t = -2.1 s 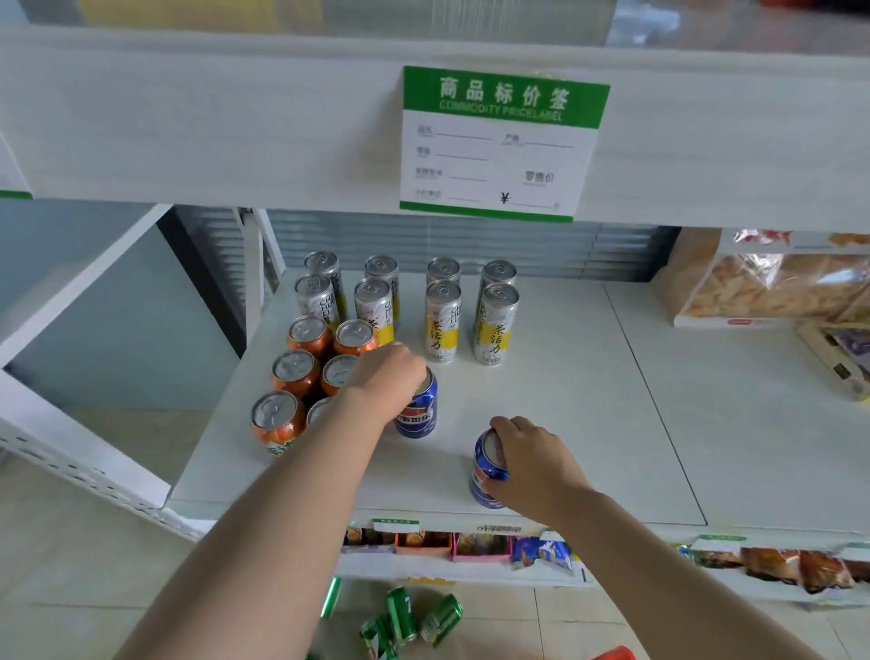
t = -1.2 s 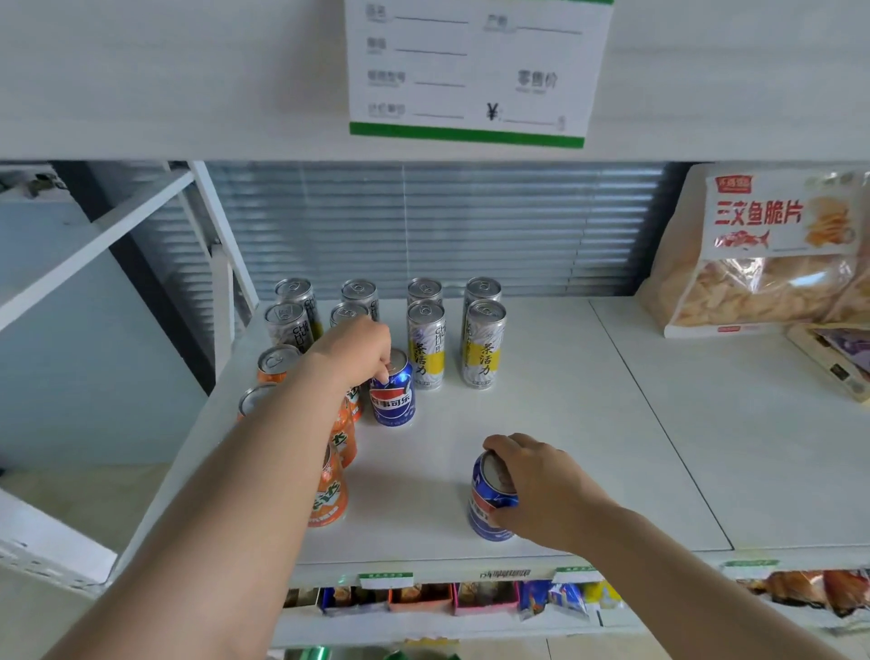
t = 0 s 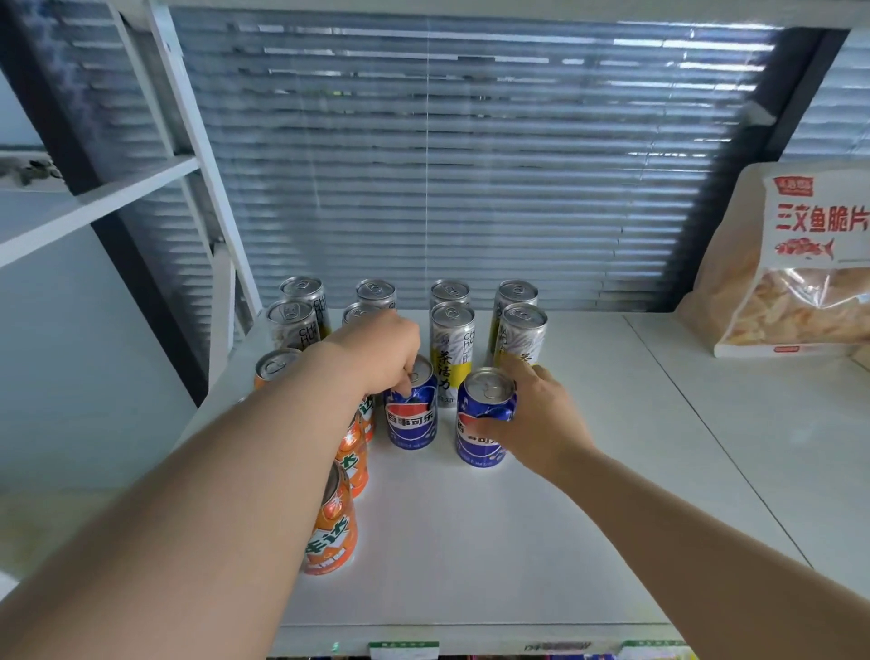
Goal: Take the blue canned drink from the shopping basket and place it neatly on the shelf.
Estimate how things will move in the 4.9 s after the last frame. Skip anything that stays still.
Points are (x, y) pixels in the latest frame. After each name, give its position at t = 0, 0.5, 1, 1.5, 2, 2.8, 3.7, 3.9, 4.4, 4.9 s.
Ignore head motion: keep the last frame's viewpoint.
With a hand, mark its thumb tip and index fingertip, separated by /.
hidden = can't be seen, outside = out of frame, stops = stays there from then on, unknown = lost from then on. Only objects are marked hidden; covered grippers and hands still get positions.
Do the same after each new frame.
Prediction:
blue Pepsi can: (484, 418) (460, 410) (457, 402) stops
left hand: (410, 386)/(400, 377) (408, 385)/(394, 378) (401, 381)/(393, 373) (401, 379)/(397, 369) (441, 385)/(451, 362) outside outside outside outside outside
right hand: (464, 423)/(487, 363) (456, 411)/(466, 348) (448, 405)/(469, 361) (443, 405)/(466, 373) (529, 403)/(534, 397) outside outside outside outside outside

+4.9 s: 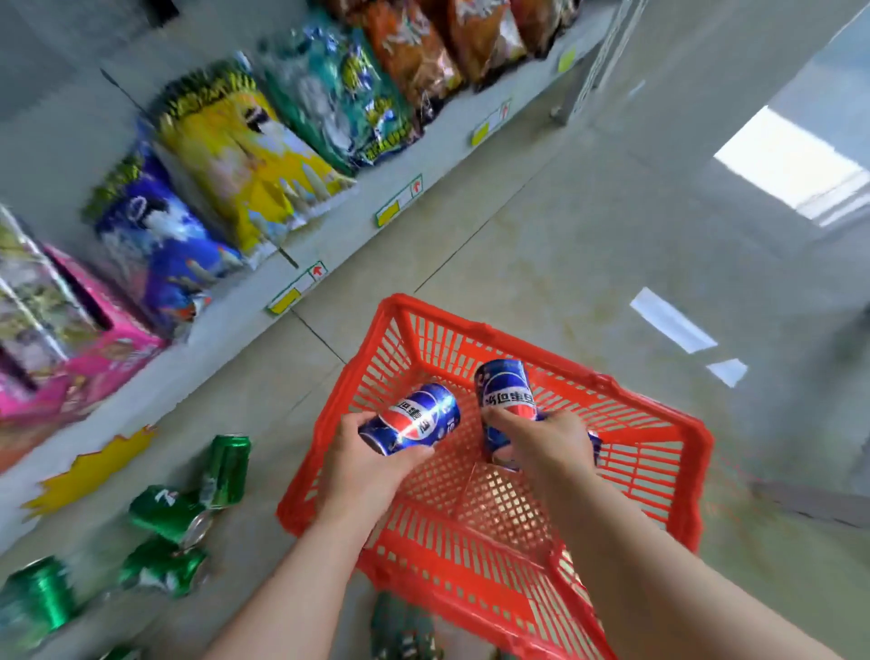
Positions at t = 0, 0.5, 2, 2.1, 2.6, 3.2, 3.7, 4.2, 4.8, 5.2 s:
blue Pepsi can: (506, 403) (250, 348) hidden hidden hidden hidden hidden hidden hidden hidden

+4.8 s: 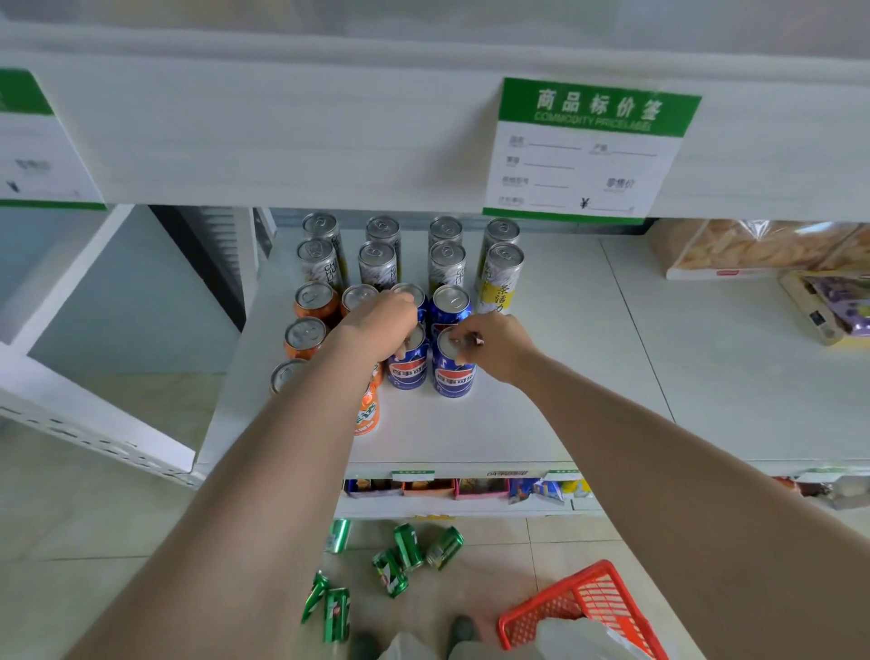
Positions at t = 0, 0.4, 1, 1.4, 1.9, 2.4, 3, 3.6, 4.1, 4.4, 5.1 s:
blue Pepsi can: (406, 361) (407, 361) (407, 359) (407, 359) (403, 341) stops
blue Pepsi can: hidden hidden hidden hidden hidden hidden (586, 647) (586, 647) (590, 641) (575, 637) outside
left hand: (397, 317)/(406, 325) (397, 322)/(402, 328) (396, 323)/(396, 333) (398, 344)/(397, 331) (432, 357)/(420, 347) (564, 544)/(546, 526) outside outside outside/(585, 634) (583, 659)/(566, 639) outside
right hand: (462, 351)/(456, 340) (456, 346)/(452, 340) (460, 338)/(451, 329) (459, 340)/(459, 329) (542, 357)/(527, 380) (718, 619)/(673, 633) outside outside outside outside outside

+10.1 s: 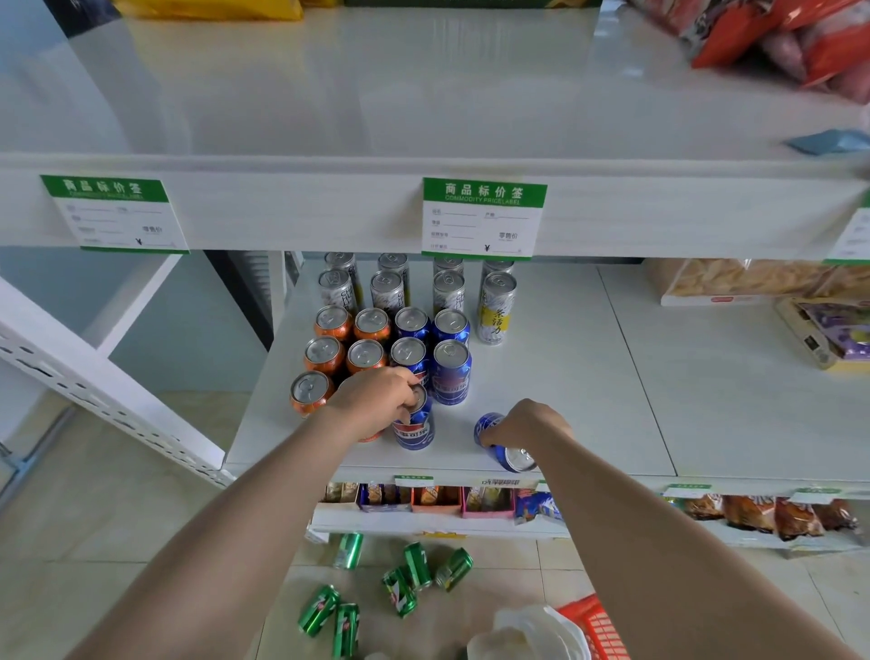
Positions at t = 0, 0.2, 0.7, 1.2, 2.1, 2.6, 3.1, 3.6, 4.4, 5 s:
blue Pepsi can: (504, 441) (503, 440) (495, 438) (472, 436) (472, 434) (454, 426) (449, 417) (449, 409) stops
left hand: (407, 409)/(411, 404) (401, 403)/(401, 401) (400, 400)/(403, 393) (396, 397)/(395, 398) (403, 405)/(390, 407) (401, 406)/(385, 406) (404, 403)/(400, 396) (405, 399)/(403, 391) (408, 425)/(404, 396) (357, 563)/(348, 542)
right hand: (487, 444)/(510, 438) (485, 442)/(509, 436) (473, 439)/(506, 428) (483, 452)/(475, 406) (464, 448)/(475, 396) (463, 447)/(478, 431) (441, 436)/(459, 406) (442, 429)/(460, 401) (471, 438)/(478, 437) (412, 542)/(400, 563)

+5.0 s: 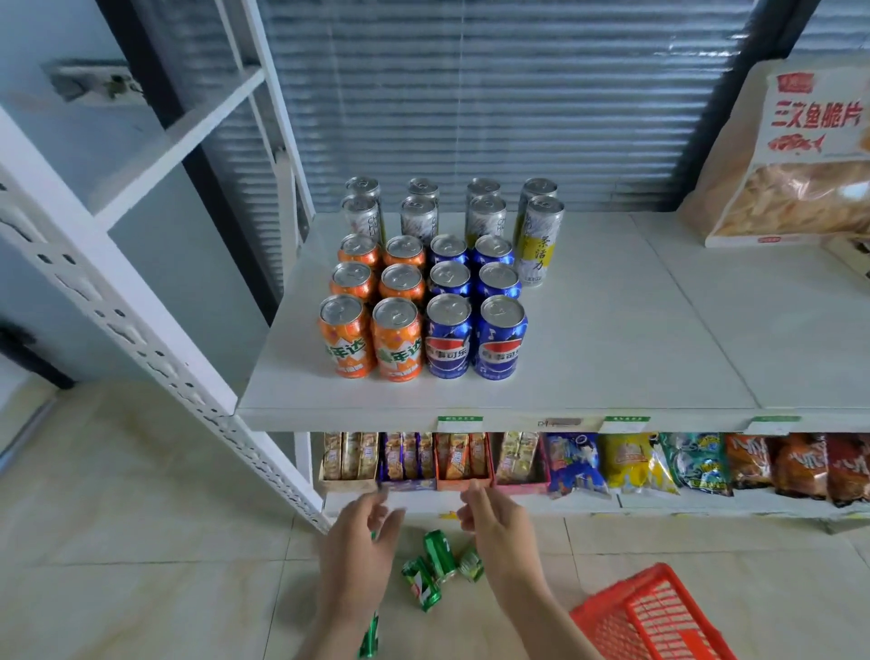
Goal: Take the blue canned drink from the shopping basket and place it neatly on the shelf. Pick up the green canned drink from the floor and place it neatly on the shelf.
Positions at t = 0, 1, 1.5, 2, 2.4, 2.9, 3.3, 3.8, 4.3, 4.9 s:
green 7up can: (421, 582) (421, 582) (419, 588) (398, 584) (377, 574) (400, 543) (508, 477) (606, 378) (597, 374) (614, 348)
green 7up can: (440, 555) (440, 555) (438, 557) (423, 560) (408, 549) (448, 516) (570, 451) (660, 391) (648, 382) (677, 338)
left hand: (403, 513)/(389, 493) (417, 531)/(408, 536) (423, 564)/(415, 582) (403, 565)/(398, 565) (373, 564)/(375, 546) (402, 524)/(393, 488) (522, 464)/(507, 427) (641, 372)/(617, 307) (623, 371)/(602, 324) (628, 353)/(578, 323)
right hand: (470, 483)/(455, 510) (421, 532)/(432, 543) (421, 550)/(445, 551) (412, 555)/(422, 553) (400, 547)/(401, 531) (445, 518)/(434, 481) (578, 456)/(552, 416) (674, 416)/(649, 353) (661, 404)/(643, 352) (671, 331)/(679, 311)

